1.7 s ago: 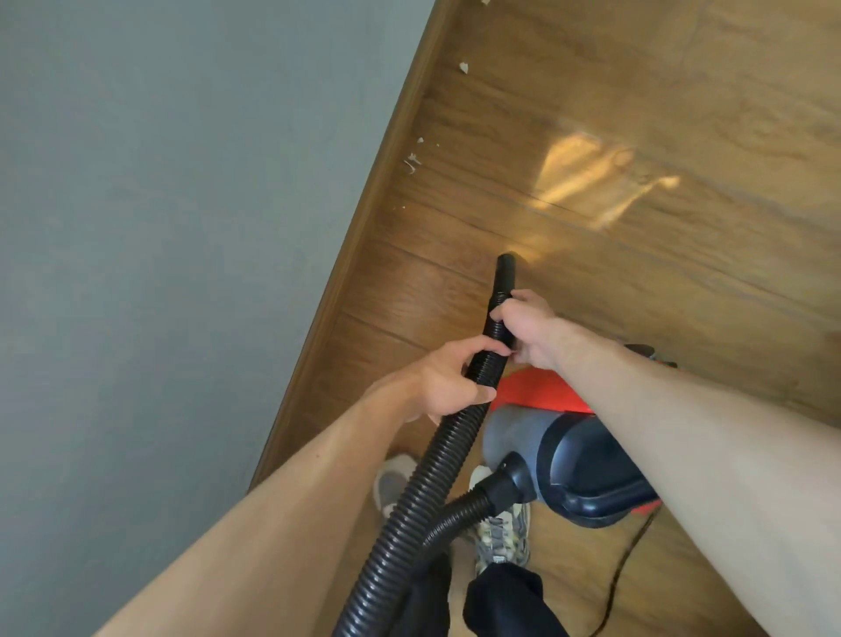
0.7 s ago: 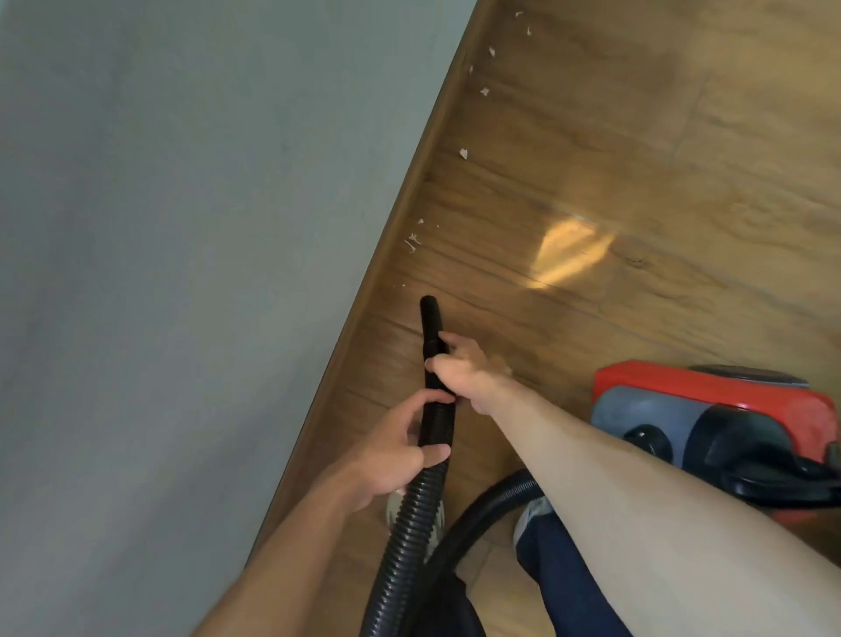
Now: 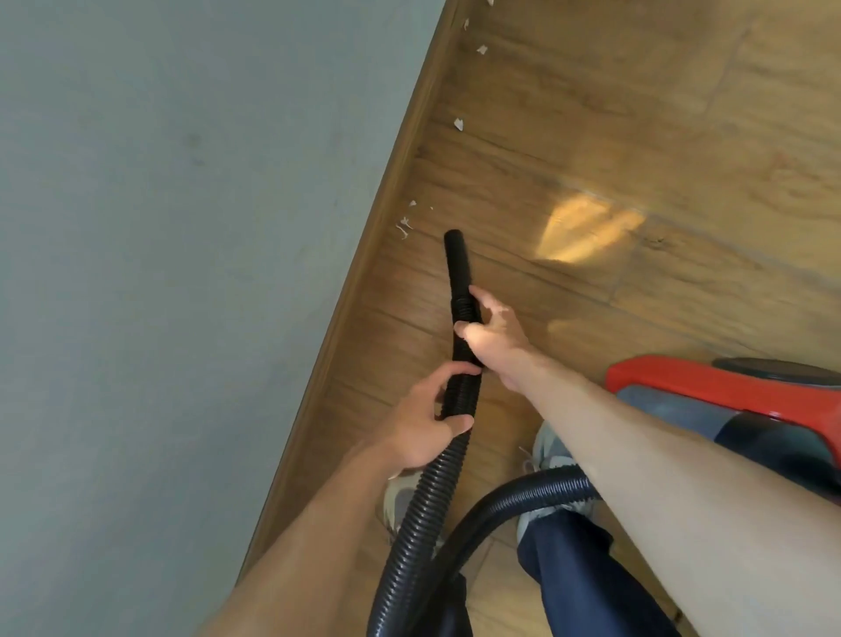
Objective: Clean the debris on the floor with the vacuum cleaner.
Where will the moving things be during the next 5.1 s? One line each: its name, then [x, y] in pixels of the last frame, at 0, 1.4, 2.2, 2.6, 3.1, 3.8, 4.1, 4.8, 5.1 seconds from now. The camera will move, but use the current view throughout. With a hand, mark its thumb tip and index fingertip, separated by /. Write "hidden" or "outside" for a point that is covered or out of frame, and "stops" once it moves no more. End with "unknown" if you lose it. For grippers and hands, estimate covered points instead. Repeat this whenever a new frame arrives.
black vacuum hose with nozzle: [459, 405] [478, 381] [500, 381] [553, 372] [489, 372] [463, 292] [441, 271] [464, 230] [475, 187]
left hand: [474, 417]/[487, 370] [495, 388]/[508, 341] [514, 393]/[536, 351] [569, 387]/[593, 347] [509, 384]/[527, 336] [485, 293]/[499, 249] [461, 263]/[470, 219] [487, 218]/[500, 175] [499, 172]/[510, 128]
right hand: [460, 324]/[470, 283] [482, 298]/[497, 260] [512, 302]/[528, 264] [577, 300]/[600, 269] [490, 293]/[498, 259] [470, 227]/[483, 200] [441, 201]/[453, 175] [467, 162]/[481, 139] [474, 121]/[492, 99]

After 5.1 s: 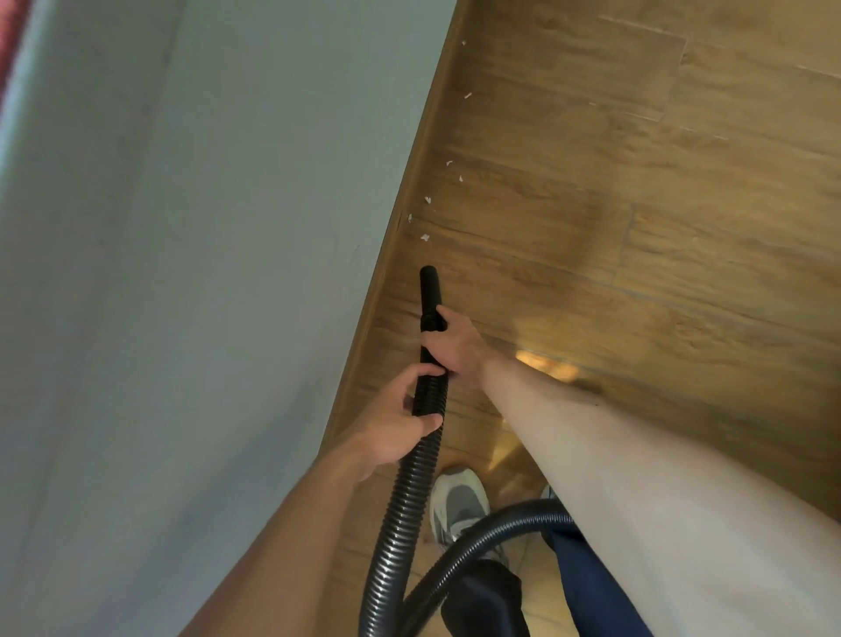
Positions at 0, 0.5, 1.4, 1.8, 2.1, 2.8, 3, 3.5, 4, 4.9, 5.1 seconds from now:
black vacuum hose with nozzle: [427, 405] [450, 362] [481, 304] [512, 276] [481, 278] [491, 304] [565, 304] [509, 341] [510, 369] [521, 267] [570, 232]
red canister vacuum cleaner body: hidden hidden hidden [739, 433] [742, 407] stops
left hand: [444, 415]/[450, 370] [470, 367]/[471, 323] [499, 304]/[502, 264] [532, 269]/[537, 232] [499, 274]/[500, 232] [508, 305]/[514, 265] [578, 308]/[597, 270] [524, 342]/[537, 304] [522, 378]/[542, 335] [546, 264]/[545, 227] [593, 225]/[601, 185]
right hand: [422, 337]/[436, 303] [444, 302]/[446, 267] [476, 246]/[476, 214] [510, 218]/[510, 190] [468, 220]/[466, 191] [486, 246]/[484, 214] [568, 253]/[572, 223] [514, 284]/[523, 257] [515, 307]/[521, 278] [511, 211]/[500, 192] [566, 183]/[558, 166]

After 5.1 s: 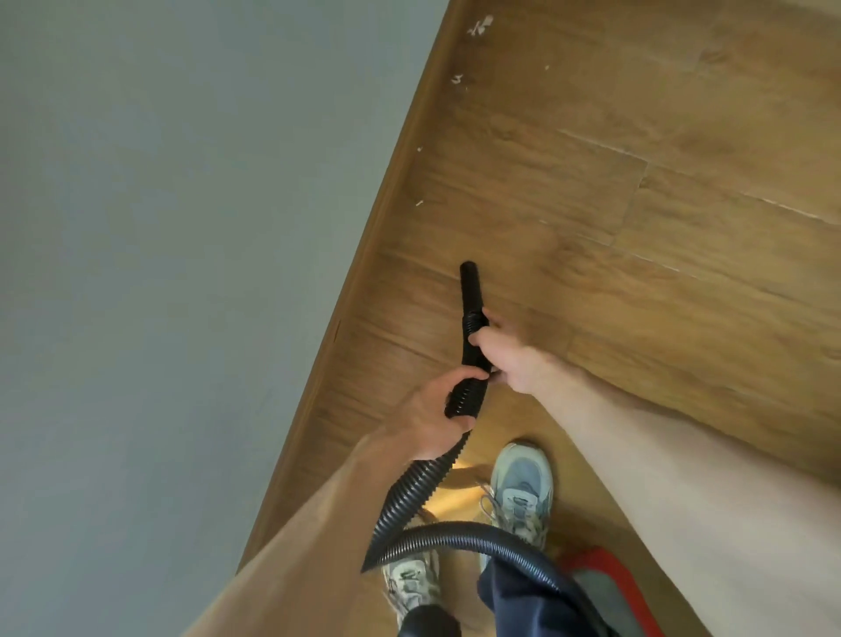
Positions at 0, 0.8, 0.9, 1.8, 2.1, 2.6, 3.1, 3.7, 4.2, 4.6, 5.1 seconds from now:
black vacuum hose with nozzle: [464, 402] [413, 355] [408, 351] [515, 287] [469, 273] [502, 254] [467, 236] [528, 280] [481, 214] [499, 176] [508, 175]
red canister vacuum cleaner body: [605, 598] [605, 598] [602, 587] [580, 484] [706, 347] stops
left hand: [471, 417]/[489, 373] [418, 367]/[434, 323] [414, 361]/[427, 319] [522, 293]/[546, 252] [479, 278]/[493, 235] [513, 258]/[532, 214] [479, 236]/[486, 197] [531, 287]/[553, 244] [493, 214]/[499, 170] [514, 171]/[519, 131] [520, 169]/[529, 129]
right hand: [476, 341]/[480, 310] [424, 297]/[436, 267] [417, 292]/[430, 260] [536, 236]/[544, 212] [479, 215]/[488, 187] [516, 197]/[525, 171] [467, 181]/[473, 151] [530, 231]/[539, 202] [479, 161]/[484, 133] [495, 124]/[493, 96] [507, 122]/[510, 97]

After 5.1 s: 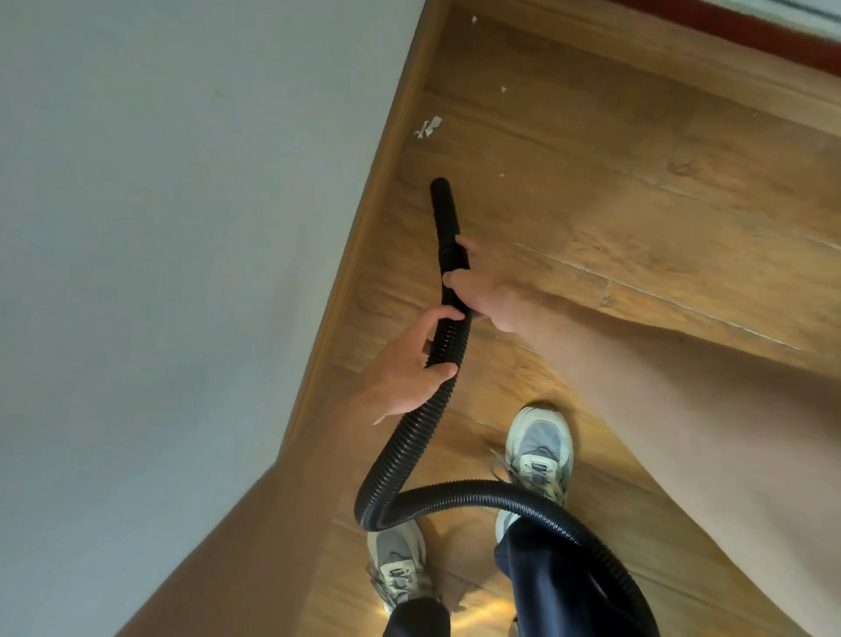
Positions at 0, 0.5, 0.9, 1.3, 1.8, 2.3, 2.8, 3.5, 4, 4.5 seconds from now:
black vacuum hose with nozzle: [448, 348] [512, 341] [520, 311] [479, 314] [427, 297] [426, 287] [510, 256] [477, 213] [473, 172] [502, 175]
left hand: [455, 362]/[466, 315] [517, 355]/[544, 310] [531, 327]/[555, 275] [487, 326]/[506, 276] [434, 312]/[444, 256] [436, 298]/[441, 246] [520, 259]/[540, 214] [489, 217]/[494, 167] [481, 179]/[482, 132] [519, 188]/[520, 129]
right hand: [450, 276]/[457, 235] [526, 271]/[543, 231] [539, 253]/[553, 219] [498, 253]/[512, 215] [428, 232]/[436, 196] [418, 224]/[430, 180] [523, 190]/[541, 150] [477, 151]/[482, 103] [467, 110]/[477, 59] [501, 115]/[516, 69]

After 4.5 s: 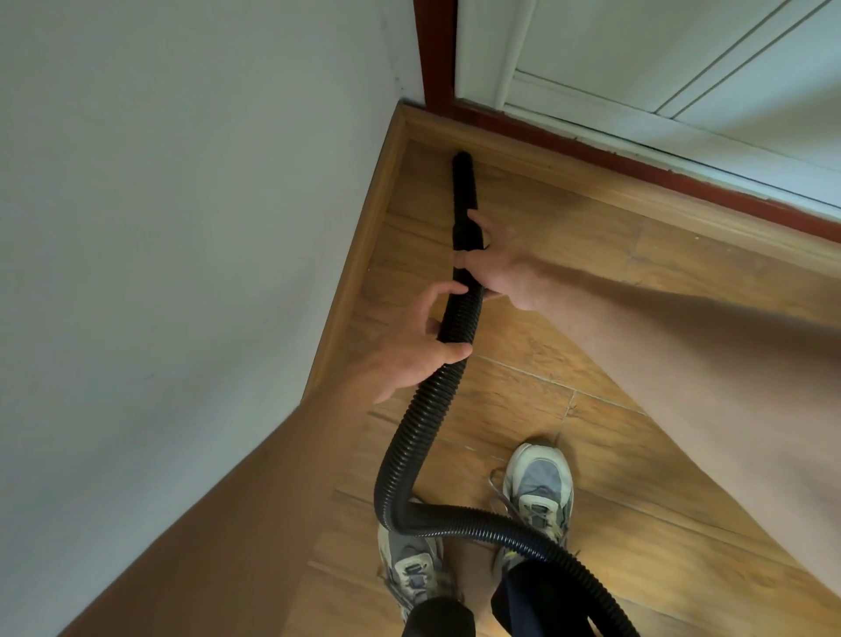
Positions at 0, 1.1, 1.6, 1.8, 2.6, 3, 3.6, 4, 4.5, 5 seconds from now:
black vacuum hose with nozzle: [459, 323] [461, 378] [420, 449] [417, 456] [415, 408] [373, 496] [471, 520] [360, 555] [459, 585] outside
left hand: [472, 353]/[471, 291] [473, 407]/[478, 345] [436, 482]/[437, 417] [434, 488]/[434, 421] [430, 438]/[425, 375] [390, 535]/[388, 467] [470, 565]/[502, 502] [370, 602]/[377, 527] outside/[498, 573] outside
right hand: [456, 260]/[470, 212] [473, 308]/[493, 265] [414, 372]/[415, 323] [415, 376]/[414, 328] [406, 336]/[407, 286] [370, 415]/[377, 362] [501, 447]/[533, 412] [368, 466]/[384, 411] [494, 497]/[520, 454] [753, 621]/[832, 546]

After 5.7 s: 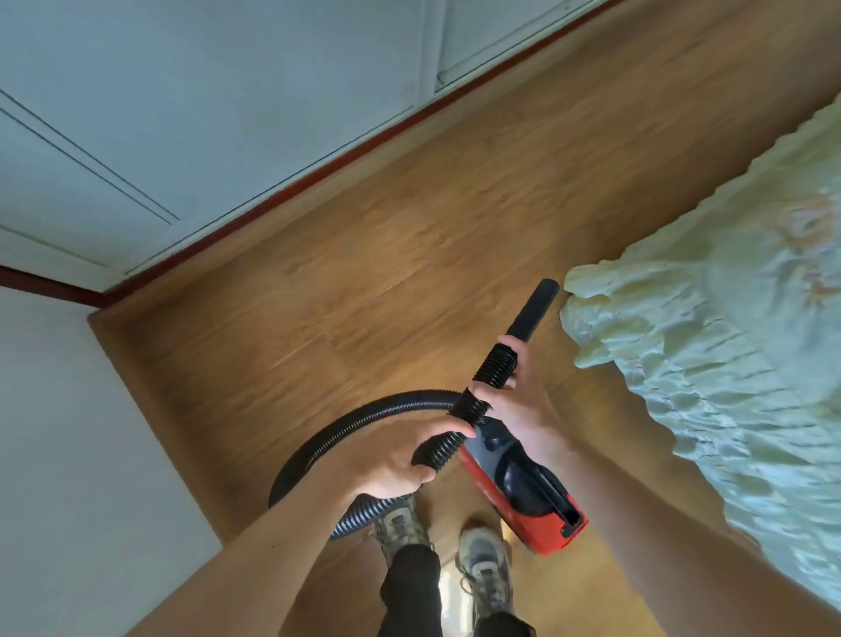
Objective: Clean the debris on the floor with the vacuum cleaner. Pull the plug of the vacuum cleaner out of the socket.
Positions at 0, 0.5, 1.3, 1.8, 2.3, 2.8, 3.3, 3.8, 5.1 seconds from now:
black vacuum hose with nozzle: [440, 448] [560, 541] [595, 625] [534, 609] [522, 590] [520, 582] [500, 580] [486, 586] [488, 627]
left hand: [431, 470]/[479, 428] [554, 564]/[614, 542] outside [543, 626]/outside [517, 597]/[536, 603] [514, 586]/[535, 597] [504, 592]/[530, 607] [488, 604]/[514, 610] [521, 625]/[553, 600]
right hand: [474, 388]/[491, 342] [598, 502]/[631, 469] [621, 625]/[649, 626] [554, 615]/[572, 617] [534, 553]/[581, 527] [533, 546]/[576, 520] [527, 587]/[539, 589] [507, 589]/[529, 586] [525, 628]/outside

